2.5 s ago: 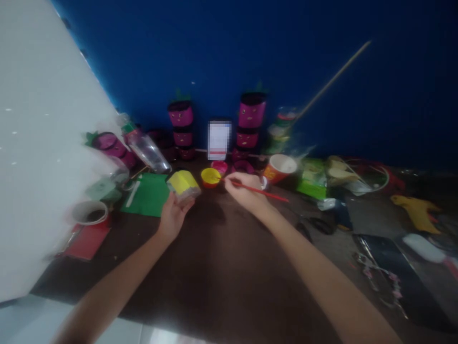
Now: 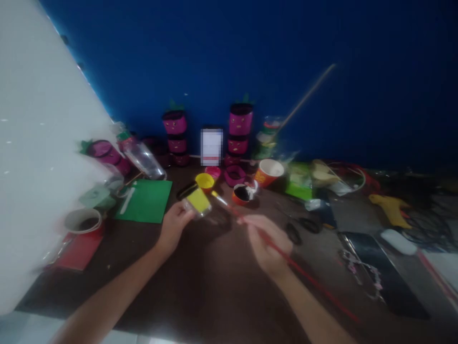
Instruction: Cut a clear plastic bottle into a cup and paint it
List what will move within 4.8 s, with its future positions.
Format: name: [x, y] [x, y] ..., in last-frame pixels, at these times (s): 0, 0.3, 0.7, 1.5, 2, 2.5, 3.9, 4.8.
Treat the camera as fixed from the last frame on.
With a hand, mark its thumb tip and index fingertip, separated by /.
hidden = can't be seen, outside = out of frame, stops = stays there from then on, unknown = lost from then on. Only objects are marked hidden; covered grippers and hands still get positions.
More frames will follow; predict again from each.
clear plastic cup with yellow paint and black rim: [196, 201] [202, 206] [203, 211] [202, 208] [202, 209] [202, 210] [194, 203] [197, 209]
red-handled paintbrush: [270, 244] [255, 271] [250, 274] [255, 276] [254, 273] [251, 272] [251, 270] [238, 275]
left hand: [193, 211]/[191, 206] [201, 222]/[192, 217] [203, 226]/[190, 219] [199, 223]/[191, 217] [201, 224]/[190, 218] [201, 225]/[190, 219] [192, 215]/[186, 211] [200, 223]/[192, 211]
right hand: [251, 226]/[242, 225] [245, 258]/[239, 255] [237, 261]/[231, 257] [242, 259]/[238, 259] [240, 256]/[238, 256] [238, 255]/[234, 254] [242, 256]/[238, 254] [228, 262]/[220, 257]

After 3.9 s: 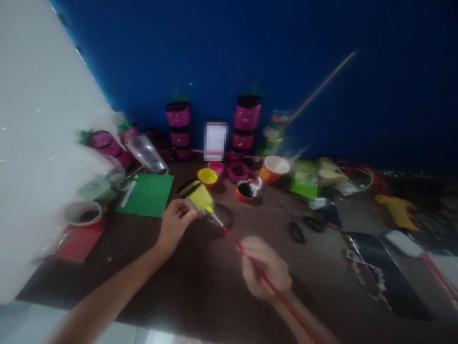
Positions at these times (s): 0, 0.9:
red-handled paintbrush: [257, 268] [243, 273]
left hand: [195, 210]/[189, 205] [204, 218]/[195, 206]
right hand: [247, 253]/[243, 251] [233, 258]/[225, 253]

